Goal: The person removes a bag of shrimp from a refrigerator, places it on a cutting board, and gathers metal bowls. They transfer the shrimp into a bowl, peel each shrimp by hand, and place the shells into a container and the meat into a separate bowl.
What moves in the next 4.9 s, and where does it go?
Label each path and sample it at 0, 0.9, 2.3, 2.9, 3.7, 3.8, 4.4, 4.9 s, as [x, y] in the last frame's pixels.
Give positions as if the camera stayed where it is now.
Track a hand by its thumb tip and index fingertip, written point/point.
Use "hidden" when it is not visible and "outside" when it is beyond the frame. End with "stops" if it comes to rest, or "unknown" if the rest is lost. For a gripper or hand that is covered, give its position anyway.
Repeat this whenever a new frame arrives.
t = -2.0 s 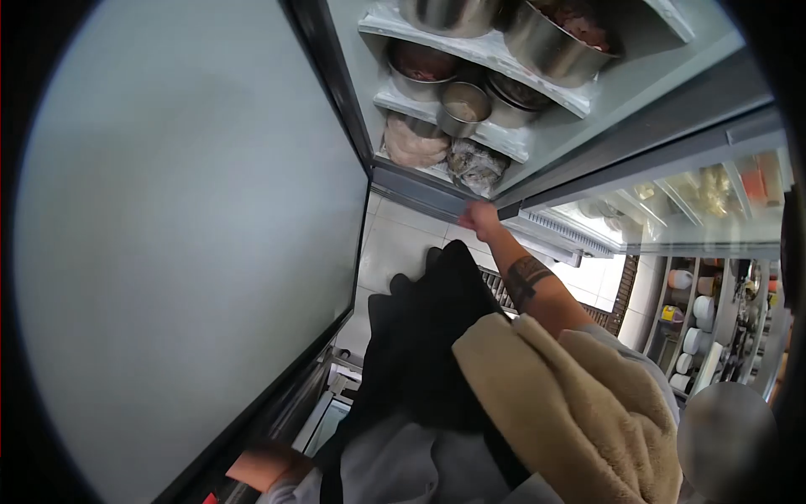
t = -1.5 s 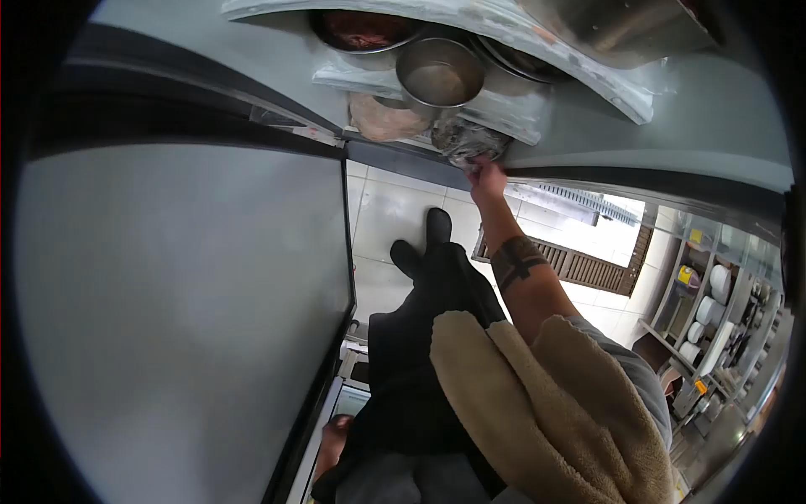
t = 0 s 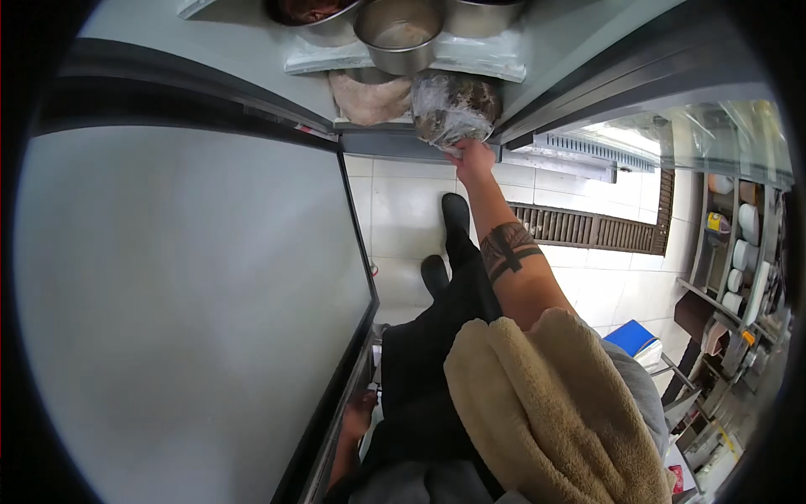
refrigerator door: [195, 296] [205, 264] hidden hidden hidden hidden hidden hidden
steel pot of bagged shrimp: [455, 110] [561, 293] [747, 323] [769, 288] [771, 279] stops
left hand: [371, 393]/[373, 391] [373, 374]/[372, 364] [720, 189]/[717, 185] [750, 237]/[746, 233] [783, 255]/[782, 254] [784, 258]/[783, 257] unknown
right hand: [461, 138]/[465, 133] [574, 331]/[577, 321] [744, 334]/[743, 333] [769, 302]/[768, 303] [765, 310]/[762, 313] [765, 311]/[762, 314] [765, 322]/[764, 321] [762, 325]/[759, 327]

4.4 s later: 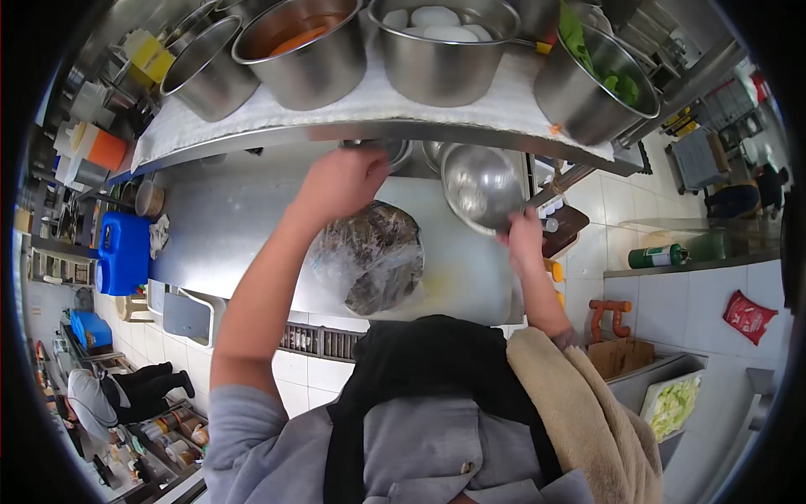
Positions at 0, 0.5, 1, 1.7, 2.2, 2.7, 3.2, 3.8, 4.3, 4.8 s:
perforated steel bowl: [482, 188] [479, 251] [477, 250] [476, 252] [477, 237] [471, 201] stops
perforated steel bowl: [436, 155] [436, 155] [436, 155] [431, 167] [511, 220] [441, 452] outside outside outside [582, 497]
steel mixing bowl: hidden hidden hidden hidden hidden hidden hidden outside outside [560, 496]
left hand: [382, 160]/[374, 159] [437, 129]/[433, 126] [412, 116]/[410, 118] [394, 150]/[389, 145] [381, 224]/[376, 202] [393, 431]/[389, 416] outside/[529, 502] outside outside [566, 495]/[568, 481]
right hand: [511, 211]/[512, 201] [512, 270]/[522, 258] [513, 252]/[530, 231] [507, 270]/[518, 253] [506, 265]/[508, 257] [510, 392]/[495, 380] outside outside outside outside/[584, 499]

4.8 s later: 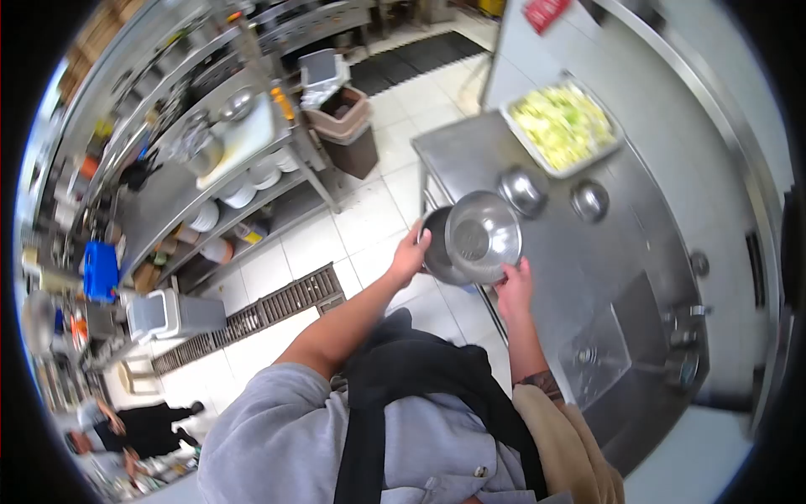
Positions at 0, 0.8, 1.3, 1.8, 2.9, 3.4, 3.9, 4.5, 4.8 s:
perforated steel bowl: [482, 236] [287, 157] [247, 123] [254, 128] hidden hidden hidden hidden hidden
left hand: [427, 228]/[425, 218] [250, 189]/[263, 193] [238, 211]/[244, 213] [228, 108]/[221, 116] [239, 112]/[235, 110] [254, 120]/[255, 117] [280, 139]/[281, 141] [270, 159]/[271, 160] [267, 155]/[268, 158]
right hand: [505, 262]/[510, 250] [286, 155]/[289, 151] [251, 115]/[256, 114] [258, 118]/[261, 119] [232, 107]/[230, 109] [457, 160]/[483, 152] [499, 172]/[522, 147] [507, 177]/[529, 153] [493, 167]/[521, 147]

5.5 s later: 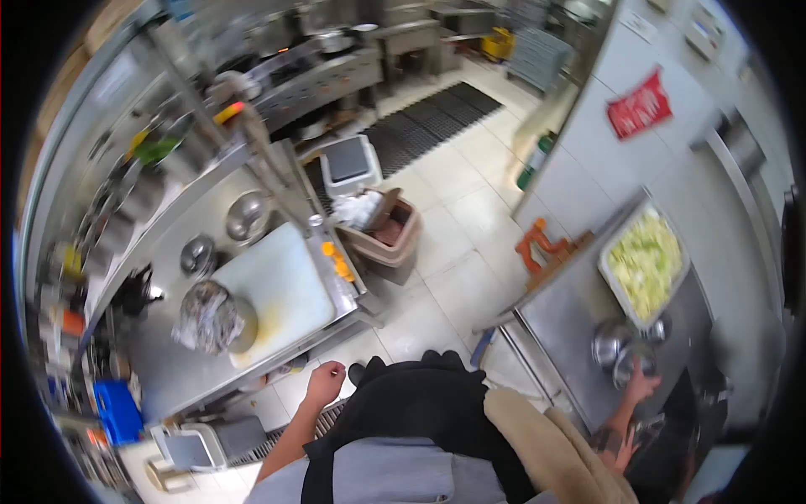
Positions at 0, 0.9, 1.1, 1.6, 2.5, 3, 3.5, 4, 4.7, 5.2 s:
small steel bowl: [633, 364] [633, 338] [617, 343] [638, 358] [417, 77] [267, 281] [261, 278] stops
clear plastic shrimp bag: hidden hidden hidden hidden hidden [196, 309] [190, 303] [242, 294] [292, 246] [295, 267]
left hand: [343, 368]/[342, 366] [352, 358]/[351, 356] [346, 359]/[346, 357] [339, 359]/[339, 355] [321, 377]/[321, 372] [201, 369]/[199, 365] [160, 297]/[159, 291] [182, 285]/[187, 283] [196, 337]/[201, 334] [195, 338]/[199, 335]
right hand: [635, 356]/[654, 367] [641, 335]/[661, 340] [613, 339]/[639, 335] [650, 357]/[660, 361] [480, 71]/[405, 45] [283, 270]/[284, 268] [235, 290]/[240, 282] [248, 285]/[238, 281] [281, 248]/[272, 241] [288, 268]/[281, 261]

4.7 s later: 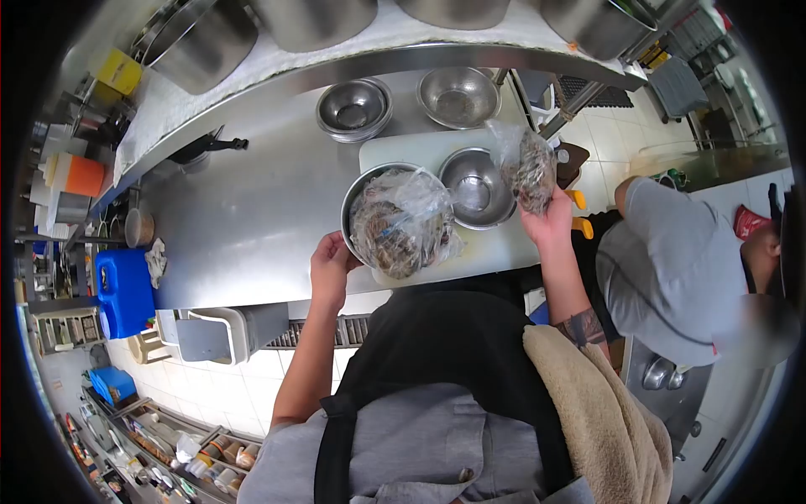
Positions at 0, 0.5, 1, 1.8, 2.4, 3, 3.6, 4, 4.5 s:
clear plastic shrimp bag: [528, 168] [505, 187] [501, 106] [464, 94] [475, 81] [391, 170] [619, 162] [640, 128] hidden
left hand: [346, 236]/[352, 231] [344, 237]/[350, 232] [342, 234]/[348, 234] [327, 248]/[331, 249] [329, 255]/[333, 254] [336, 228]/[326, 203] [440, 213]/[447, 199] [508, 179]/[507, 171] [434, 231]/[420, 203]
right hand: [547, 176]/[535, 159] [531, 197]/[518, 181] [532, 102]/[518, 91] [478, 52]/[485, 42] [523, 24]/[533, 8] [396, 140]/[388, 144] [624, 172]/[631, 163] [636, 117]/[645, 119] [616, 104]/[611, 101]

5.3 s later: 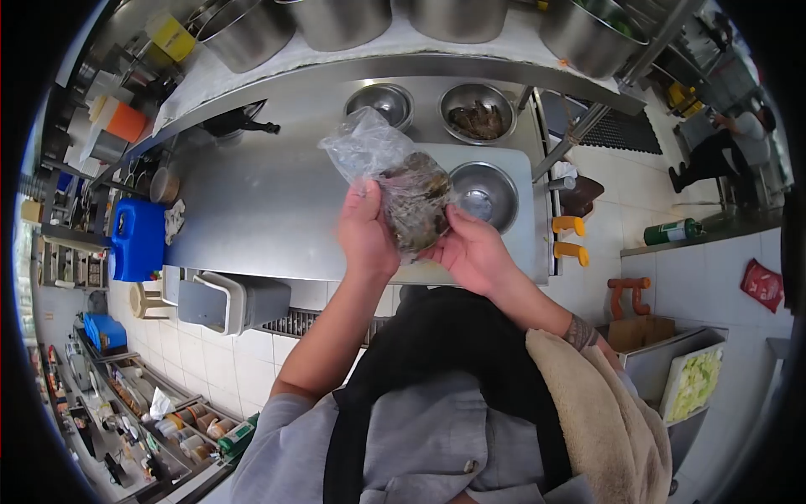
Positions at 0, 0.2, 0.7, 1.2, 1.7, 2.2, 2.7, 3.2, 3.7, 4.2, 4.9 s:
clear plastic shrimp bag: [397, 183] [438, 165] [480, 106] [514, 95] [515, 233] [607, 149] hidden hidden hidden hidden hidden
clear plastic shrimp bag: hidden hidden [401, 215] [401, 215] [401, 215] [401, 215] [401, 215] [409, 207] [402, 213] [402, 197] [395, 189]
left hand: [374, 177]/[383, 162] [408, 192]/[412, 173] [368, 254]/[378, 250] [340, 270]/[349, 268] [512, 253]/[520, 211] [571, 241]/[576, 225] [487, 253]/[481, 241] [408, 216]/[396, 190] [370, 200]/[375, 195] [388, 164]/[390, 161] [394, 193]/[394, 184]
right hand: [453, 204]/[428, 203] [485, 181]/[466, 177] [482, 78]/[491, 73] [518, 59]/[517, 53] [549, 241]/[546, 231] [623, 157]/[627, 156] [591, 100]/[591, 100] [633, 197]/[628, 194] [448, 231]/[444, 212] [427, 227]/[440, 205] [434, 216]/[430, 199]

